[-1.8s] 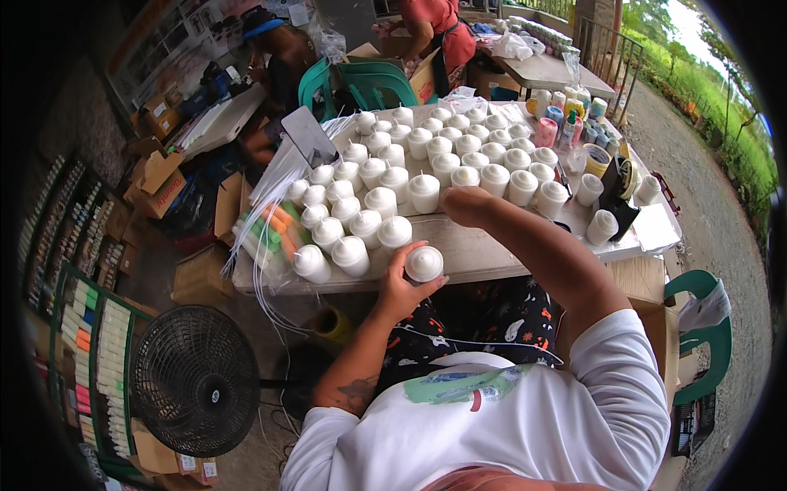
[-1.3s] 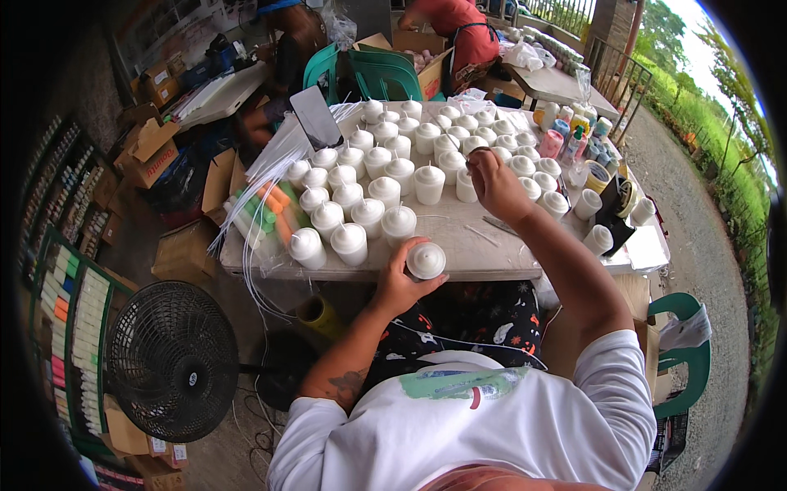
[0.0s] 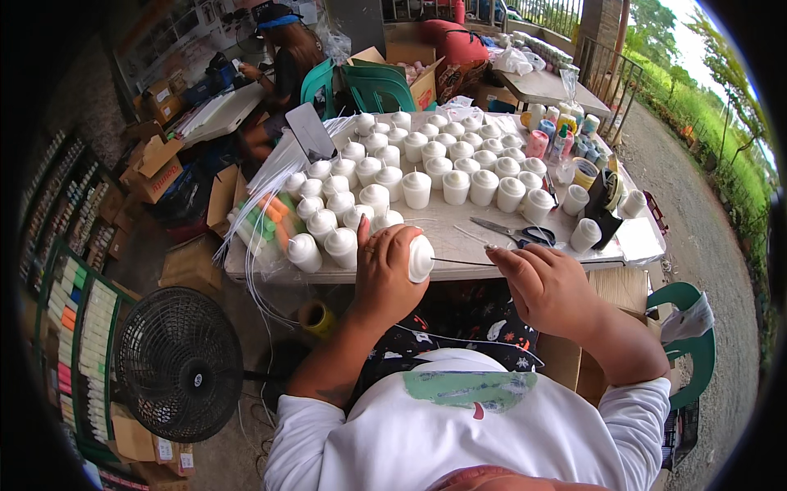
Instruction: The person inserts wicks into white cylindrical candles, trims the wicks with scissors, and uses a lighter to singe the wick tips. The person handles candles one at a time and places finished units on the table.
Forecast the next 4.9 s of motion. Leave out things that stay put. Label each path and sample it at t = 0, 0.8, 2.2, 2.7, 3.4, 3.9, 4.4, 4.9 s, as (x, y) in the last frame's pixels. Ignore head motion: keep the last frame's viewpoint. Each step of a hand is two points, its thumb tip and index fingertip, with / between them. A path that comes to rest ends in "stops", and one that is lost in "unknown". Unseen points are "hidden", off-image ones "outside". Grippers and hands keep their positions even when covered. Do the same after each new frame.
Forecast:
white cylindrical candle: (417, 258) (443, 274) (392, 269) (448, 276) (425, 286) (433, 276) (442, 249) (435, 248)
thin metal rod: (462, 261) (467, 274) (451, 277) (579, 277) (458, 222) (472, 243) stops
long white wick: (473, 340) (473, 340) (473, 340) (473, 340) (473, 340) (473, 340) (486, 284) (489, 277)
left hand: (433, 273)/(432, 242) (443, 276)/(445, 247) (404, 276)/(392, 241) (442, 278)/(441, 242) (445, 305)/(427, 261) (447, 296)/(433, 253) (408, 229)/(447, 234) (454, 266)/(436, 227)
right hand: (505, 294)/(486, 262) (487, 288)/(479, 268) (525, 304)/(504, 280) (478, 307)/(477, 296) (464, 233)/(461, 227) (544, 226)/(546, 225) (508, 306)/(511, 300) (512, 294)/(511, 286)

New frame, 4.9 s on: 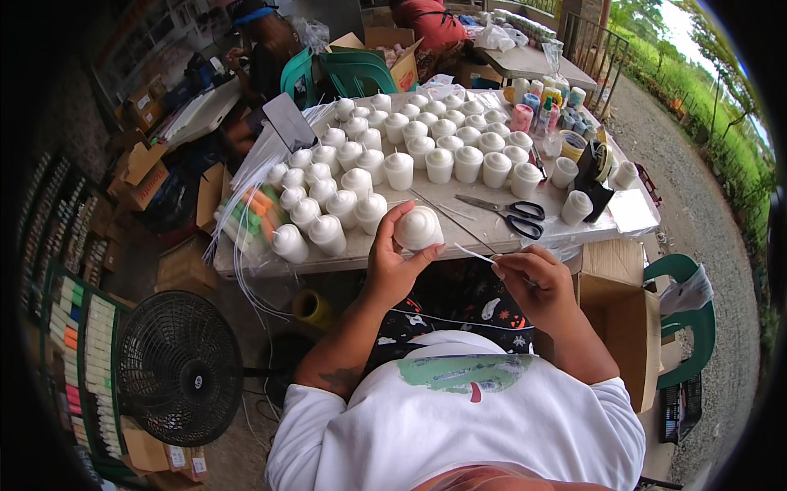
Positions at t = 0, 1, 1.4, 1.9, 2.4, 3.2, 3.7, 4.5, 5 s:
white cylindrical candle: (418, 228) (436, 242) (435, 241) (448, 251) (453, 253) (444, 249) (443, 245) (459, 243) (455, 231)
long white wick: (477, 255) (471, 259) (471, 257) (472, 260) (473, 262) (474, 254) (478, 256) (531, 297) (466, 264)
left hand: (438, 246)/(418, 207) (428, 251)/(437, 224) (429, 250)/(436, 223) (439, 261)/(452, 232) (441, 263)/(456, 234) (432, 261)/(449, 225) (430, 258)/(445, 222) (455, 220)/(469, 223) (430, 205)/(459, 211)
right hand: (500, 271)/(498, 263) (495, 276)/(496, 269) (492, 276)/(494, 268) (484, 268)/(484, 261) (483, 274)/(483, 263) (489, 267)/(490, 260) (492, 272)/(495, 257) (495, 212)/(486, 200) (468, 265)/(462, 254)

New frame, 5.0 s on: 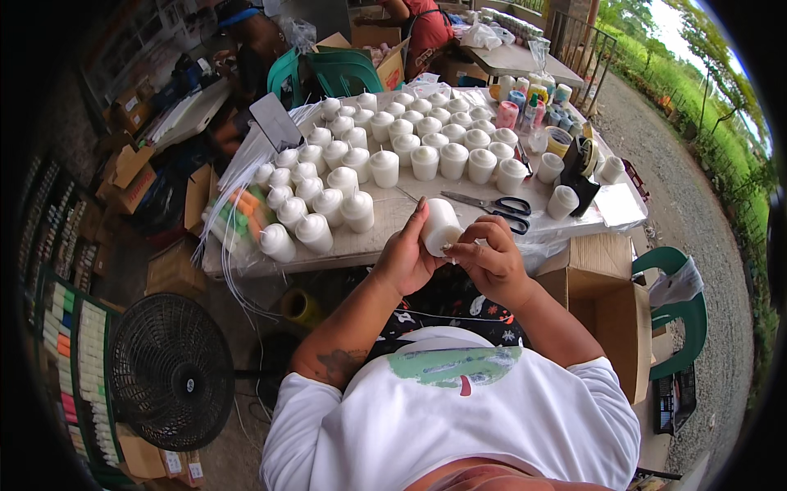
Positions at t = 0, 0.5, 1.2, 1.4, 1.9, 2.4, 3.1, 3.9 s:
white cylindrical candle: (440, 227) (430, 281) (395, 312) (381, 327) (403, 258) (410, 203) stops
long white wick: (453, 260) (480, 248) (455, 274) (458, 271) (461, 206) (457, 175) (463, 180) (465, 177)
small clear plastic cup: hidden hidden hidden hidden hidden hidden (557, 213) (536, 186)
left hand: (415, 202)/(444, 208) (413, 254)/(447, 259) (388, 288)/(429, 303) (362, 308)/(418, 321) (372, 237)/(416, 229) (420, 214)/(403, 189) (428, 222)/(407, 189) (432, 218)/(402, 179)
right hand: (454, 261)/(448, 249) (463, 334)/(461, 331) (459, 259)/(466, 249) (475, 226)/(474, 217) (476, 185)/(473, 178) (537, 143)/(537, 126) (564, 219)/(572, 217) (481, 244)/(483, 226)

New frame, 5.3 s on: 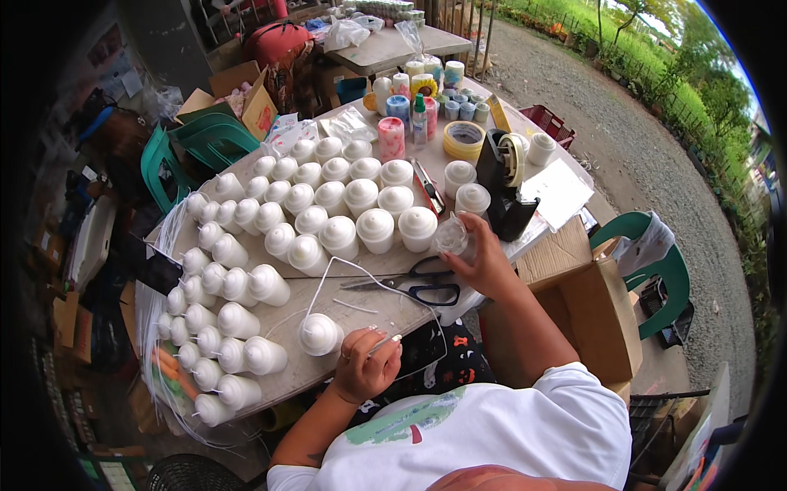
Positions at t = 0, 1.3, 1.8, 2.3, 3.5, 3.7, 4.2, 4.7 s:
long white wick: (369, 273) (357, 253) (358, 260) (356, 261) (368, 242) (369, 244) (369, 247) (366, 251)
left hand: (397, 349)/(394, 340) (365, 336)/(362, 327) (370, 344)/(369, 341) (351, 342)/(360, 342) (351, 331)/(351, 329) (354, 331)/(356, 330) (351, 350)/(360, 344) (358, 352)/(365, 347)
right hand: (443, 258)/(461, 214) (380, 345)/(381, 339) (379, 345)/(379, 339) (374, 348)/(365, 342) (364, 331)/(364, 335) (368, 339)/(365, 341) (369, 356)/(365, 348) (369, 351)/(366, 352)

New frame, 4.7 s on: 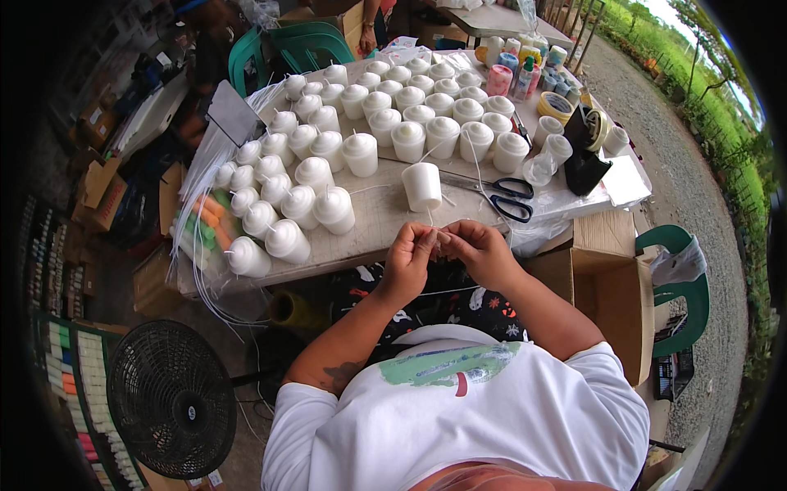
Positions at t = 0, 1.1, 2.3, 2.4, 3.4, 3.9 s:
white cylindrical candle: (422, 187) (422, 187) (422, 187) (422, 187) (428, 189) (466, 340)
long white wick: (471, 145) (472, 143) (475, 149) (475, 149) (481, 158) (510, 206)
left hand: (430, 235)/(436, 235) (431, 229)/(427, 235) (422, 236)/(416, 219) (421, 236)/(415, 219) (407, 199)/(438, 178) (440, 266)/(420, 194)
right hand: (443, 235)/(435, 240) (443, 242)/(443, 228) (442, 251)/(432, 235) (442, 250)/(432, 235) (464, 214)/(453, 194) (443, 246)/(431, 229)

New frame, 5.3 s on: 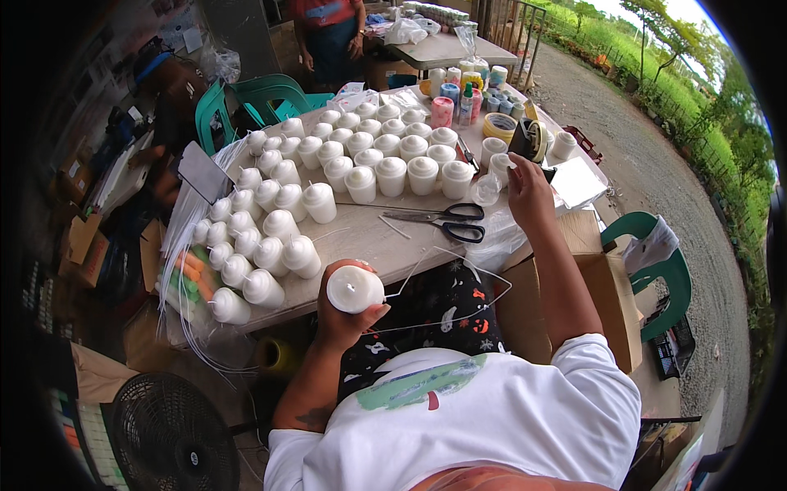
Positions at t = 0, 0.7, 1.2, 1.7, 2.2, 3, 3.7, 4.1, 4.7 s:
white cylindrical candle: (354, 290) (369, 289) (384, 263) (391, 269) (392, 272) (395, 272) (371, 261) (369, 241) (369, 231)
long white wick: (443, 252) (458, 285) (454, 294) (445, 294) (451, 299) (419, 342) (432, 294) (397, 293) (355, 285)
black-handled scissors: (443, 218) (445, 235) (525, 244) (506, 271) (568, 301) (471, 281) (550, 212) (448, 285) (399, 279)
left hand: (387, 308)/(359, 267) (400, 305)/(368, 267) (406, 273)/(380, 241) (413, 275)/(387, 239) (413, 284)/(388, 247) (416, 289)/(395, 247) (384, 285)/(359, 245) (367, 246)/(367, 203) (350, 235)/(347, 231)
right hand: (503, 178)/(504, 159) (474, 242)/(471, 227) (491, 272)/(493, 230) (468, 297)/(474, 268) (480, 305)/(487, 274) (453, 315)/(448, 283) (497, 251)/(498, 225) (449, 307)/(442, 310) (407, 273)/(395, 308)

